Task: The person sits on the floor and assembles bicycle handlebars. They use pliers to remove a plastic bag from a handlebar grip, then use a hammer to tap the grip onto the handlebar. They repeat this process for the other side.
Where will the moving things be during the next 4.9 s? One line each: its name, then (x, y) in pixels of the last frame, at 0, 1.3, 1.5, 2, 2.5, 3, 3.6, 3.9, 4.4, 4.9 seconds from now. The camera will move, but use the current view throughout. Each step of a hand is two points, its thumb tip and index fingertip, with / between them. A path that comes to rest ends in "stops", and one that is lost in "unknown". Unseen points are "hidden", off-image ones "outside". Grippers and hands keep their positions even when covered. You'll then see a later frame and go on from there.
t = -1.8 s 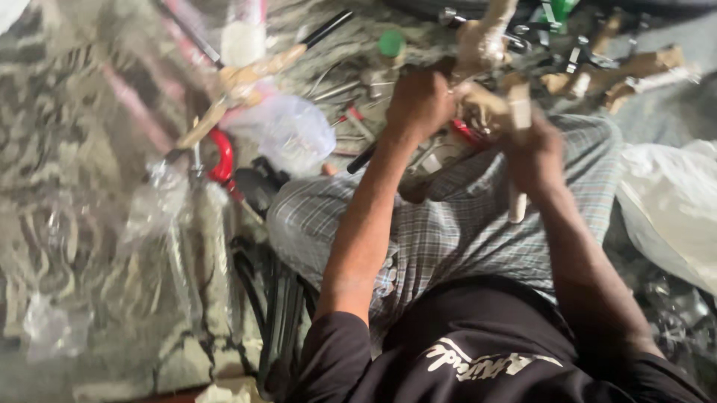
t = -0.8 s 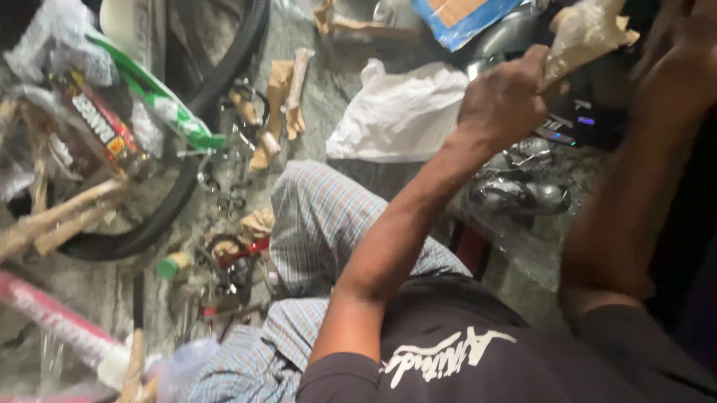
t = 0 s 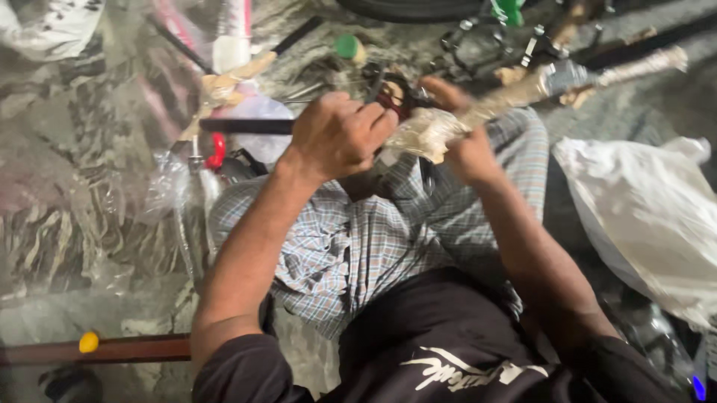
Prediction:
paper-wrapped black handlebar: (426, 134) (368, 119) (372, 117) (370, 110) (370, 107) (361, 101) (362, 104) (359, 107) (319, 81) (339, 113)
black brake lever: (416, 110) (416, 110) (416, 110) (430, 90) (422, 76) (424, 81) (443, 113) (464, 116) (564, 71) (483, 70)
left hand: (374, 114)/(381, 109) (351, 94)/(357, 97) (357, 92)/(361, 93) (352, 93)/(357, 98) (337, 101)/(332, 103) (369, 101)/(357, 91) (419, 124)/(418, 107) (433, 157)/(443, 132) (442, 102)/(423, 105) (427, 195)/(436, 174)
right hand: (422, 128)/(432, 82) (402, 151)/(391, 138) (422, 103)/(426, 101) (425, 100)/(438, 96) (421, 125)/(411, 121) (447, 85)/(449, 93) (430, 136)/(430, 105) (439, 112)/(441, 90) (522, 60)/(500, 67) (486, 47)/(442, 67)

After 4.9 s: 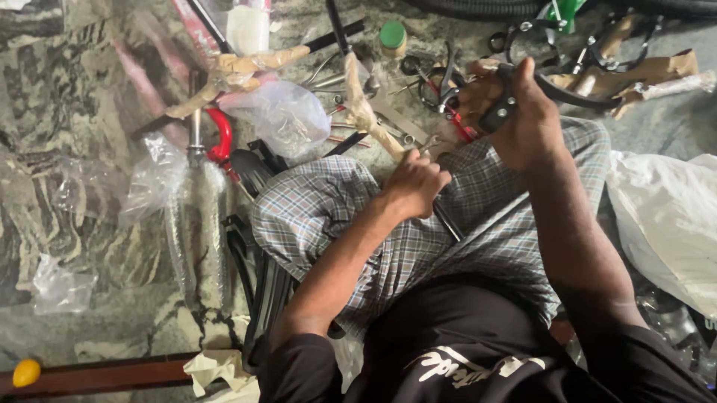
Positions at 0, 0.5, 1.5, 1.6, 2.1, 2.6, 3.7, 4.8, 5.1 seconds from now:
paper-wrapped black handlebar: (361, 112) (347, 124) (347, 124) (347, 124) (347, 124) (347, 124) (347, 124) (384, 115) (384, 98)
black brake lever: (527, 87) (439, 71) (361, 58) (366, 59) (367, 62) (376, 66) (367, 66) (567, 103) (664, 86)
red screwdriver: (457, 121) (453, 122) (445, 124) (438, 127) (430, 135) (427, 135) (435, 117) (490, 129) (490, 129)
left hand: (433, 205)/(445, 184) (426, 105)/(413, 74) (349, 83)/(354, 74) (356, 84)/(358, 75) (358, 87)/(361, 80) (367, 87)/(368, 81) (355, 88)/(355, 84) (446, 213)/(436, 181) (494, 112)/(462, 113)
right hand: (537, 64)/(479, 77) (420, 66)/(410, 46) (463, 162)/(464, 130) (460, 165)/(461, 133) (454, 169)/(455, 140) (457, 156)/(452, 139) (469, 126)/(464, 112) (533, 100)/(533, 80) (621, 90)/(609, 66)

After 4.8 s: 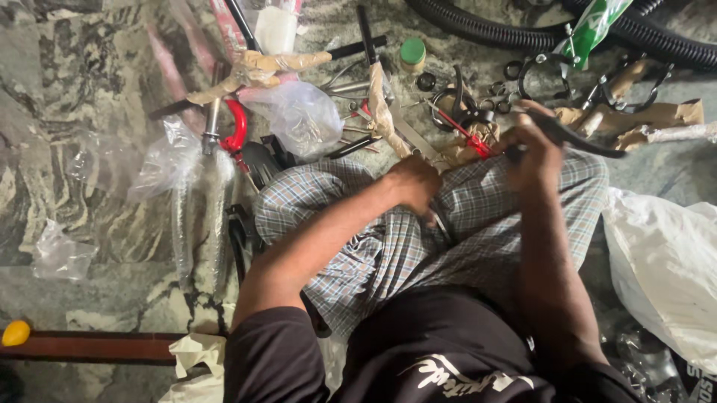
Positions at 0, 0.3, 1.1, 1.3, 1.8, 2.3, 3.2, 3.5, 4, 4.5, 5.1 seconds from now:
paper-wrapped black handlebar: (381, 118) (379, 94) (375, 93) (376, 99) (376, 95) (363, 96) (363, 109) (362, 104) (357, 107) (355, 104) (341, 108)
black brake lever: (549, 127) (628, 116) (589, 107) (573, 116) (552, 113) (542, 125) (553, 114) (551, 107) (541, 98) (513, 158) (524, 76)
left hand: (431, 222)/(425, 191) (483, 129)/(454, 126) (470, 99)/(451, 113) (479, 104)/(458, 120) (463, 108)/(455, 114) (464, 120)/(449, 91) (465, 124)/(462, 92) (461, 114)/(451, 92) (462, 114)/(451, 89) (445, 112)/(444, 93) (425, 105)/(407, 118)
right hand: (520, 123)/(522, 105) (596, 119)/(588, 97) (534, 130)/(527, 140) (524, 136)/(528, 148) (495, 143)/(501, 165) (494, 144)/(497, 146) (512, 146)/(508, 127) (504, 139)/(510, 133) (496, 135)/(504, 128) (470, 155)/(470, 129) (465, 111)/(471, 125)

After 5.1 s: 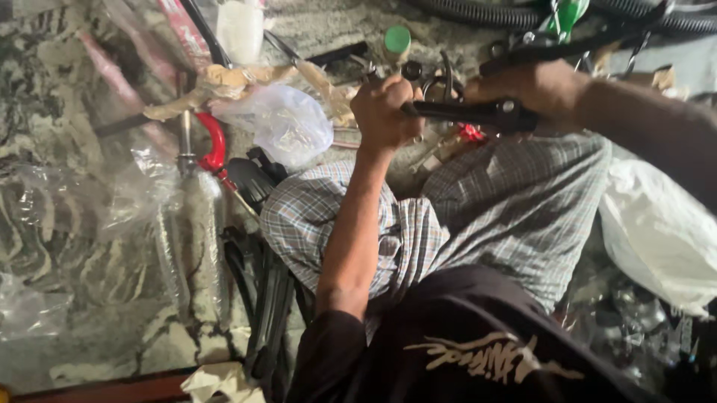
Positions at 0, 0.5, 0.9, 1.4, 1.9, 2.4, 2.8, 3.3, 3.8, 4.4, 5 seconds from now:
paper-wrapped black handlebar: (339, 103) (347, 98) (346, 95) (354, 98) (367, 100) (439, 82) (434, 62) (456, 44) (467, 52) (458, 69) (475, 106)
black brake lever: (527, 56) (505, 63) (511, 48) (510, 36) (554, 39) (626, 39) (597, 133) (463, 193) (383, 182) (314, 129) (316, 149)
left hand: (419, 93)/(402, 108) (418, 102)/(413, 103) (428, 105)/(422, 102) (433, 94)/(423, 93) (451, 101)/(442, 99) (530, 70)/(533, 61) (514, 105)/(504, 98) (469, 108)/(447, 78) (437, 99)/(428, 69) (405, 140)/(398, 125) (341, 135)/(333, 127)
right hand: (468, 96)/(473, 111) (445, 99)/(461, 123) (444, 94)/(465, 110) (467, 61)/(461, 78) (552, 104)/(560, 104) (629, 83)/(634, 77) (579, 171)/(550, 151) (423, 211)/(411, 201) (492, 101)/(497, 89) (453, 88)/(464, 35) (443, 111)/(454, 64)

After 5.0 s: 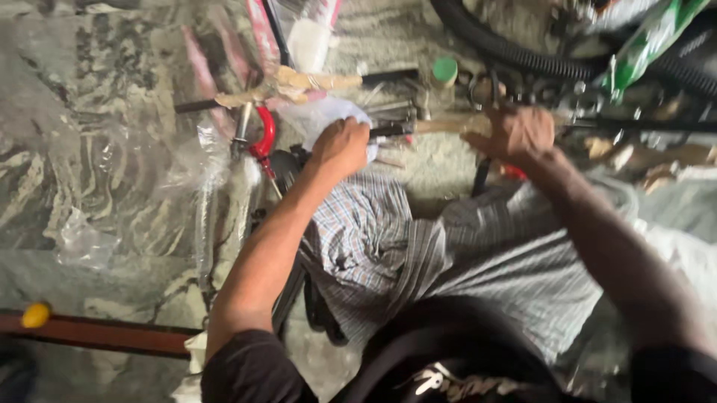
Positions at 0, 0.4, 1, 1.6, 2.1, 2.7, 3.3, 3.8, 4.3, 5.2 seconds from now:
paper-wrapped black handlebar: (493, 127) (481, 131) (479, 82) (407, 134) (404, 145) (420, 142) (427, 148) (433, 152) (436, 161) (401, 120)
black brake lever: (342, 146) (348, 159) (301, 22) (326, 20) (334, 22) outside outside outside outside (316, 25)
flat steel wrench: hidden (442, 105) (442, 105) (442, 105) (445, 109) (698, 43) hidden hidden (528, 75) (477, 134)
left hand: (366, 137)/(360, 129) (357, 168)/(359, 165) (376, 108)/(358, 77) (400, 49)/(400, 59) (398, 75)/(394, 83) (444, 34)/(440, 37) (484, 41)/(471, 40) (501, 60)/(488, 50) (493, 69)/(484, 57) (352, 57)/(352, 64)
right hand: (461, 127)/(477, 86) (461, 150)/(477, 108) (443, 92)/(470, 71) (486, 119)/(479, 115) (448, 140)/(443, 127) outside (696, 126)/outside (632, 107)/(639, 7) (565, 126)/(559, 69) (493, 155)/(490, 153)

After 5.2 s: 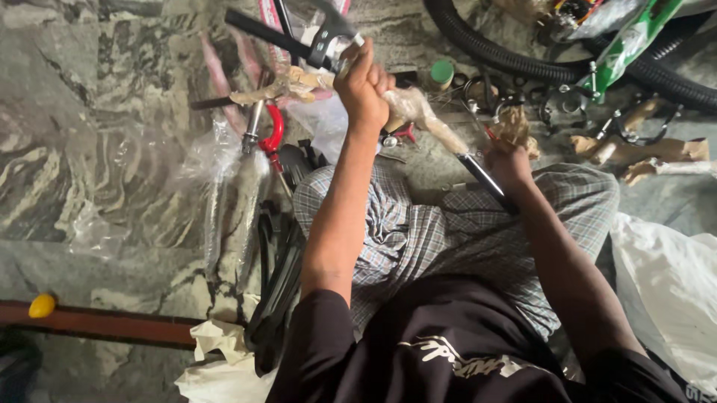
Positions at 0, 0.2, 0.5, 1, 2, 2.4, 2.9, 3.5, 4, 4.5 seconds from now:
paper-wrapped black handlebar: (409, 104) (390, 113) (380, 114) (379, 118) (353, 110) (358, 131) stops
black brake lever: (330, 25) (301, 66) (285, 96) (292, 92) (285, 109) (296, 111) stops
black brake lever: (491, 95) (491, 95) (491, 95) (491, 95) (491, 95) (503, 95) (450, 87) (419, 74) (384, 54) (372, 46)
flat steel wrench: (477, 123) (456, 125) stops
left hand: (366, 47)/(365, 55) (341, 79)/(340, 80) (294, 101)/(307, 101) (300, 87)/(305, 94) (454, 156)/(443, 134) (439, 181)/(442, 157) (446, 146)/(445, 118) (423, 108)/(418, 93) (384, 87)/(382, 78) (375, 84)/(379, 69)
right hand: (491, 151)/(488, 150) (495, 160)/(491, 162) (487, 173)/(482, 149) (486, 175)/(483, 141) (534, 107)/(529, 91) (514, 116)/(514, 107) (462, 135)/(447, 129) (438, 110)/(430, 103) (425, 139)/(409, 126) (432, 144)/(415, 130)

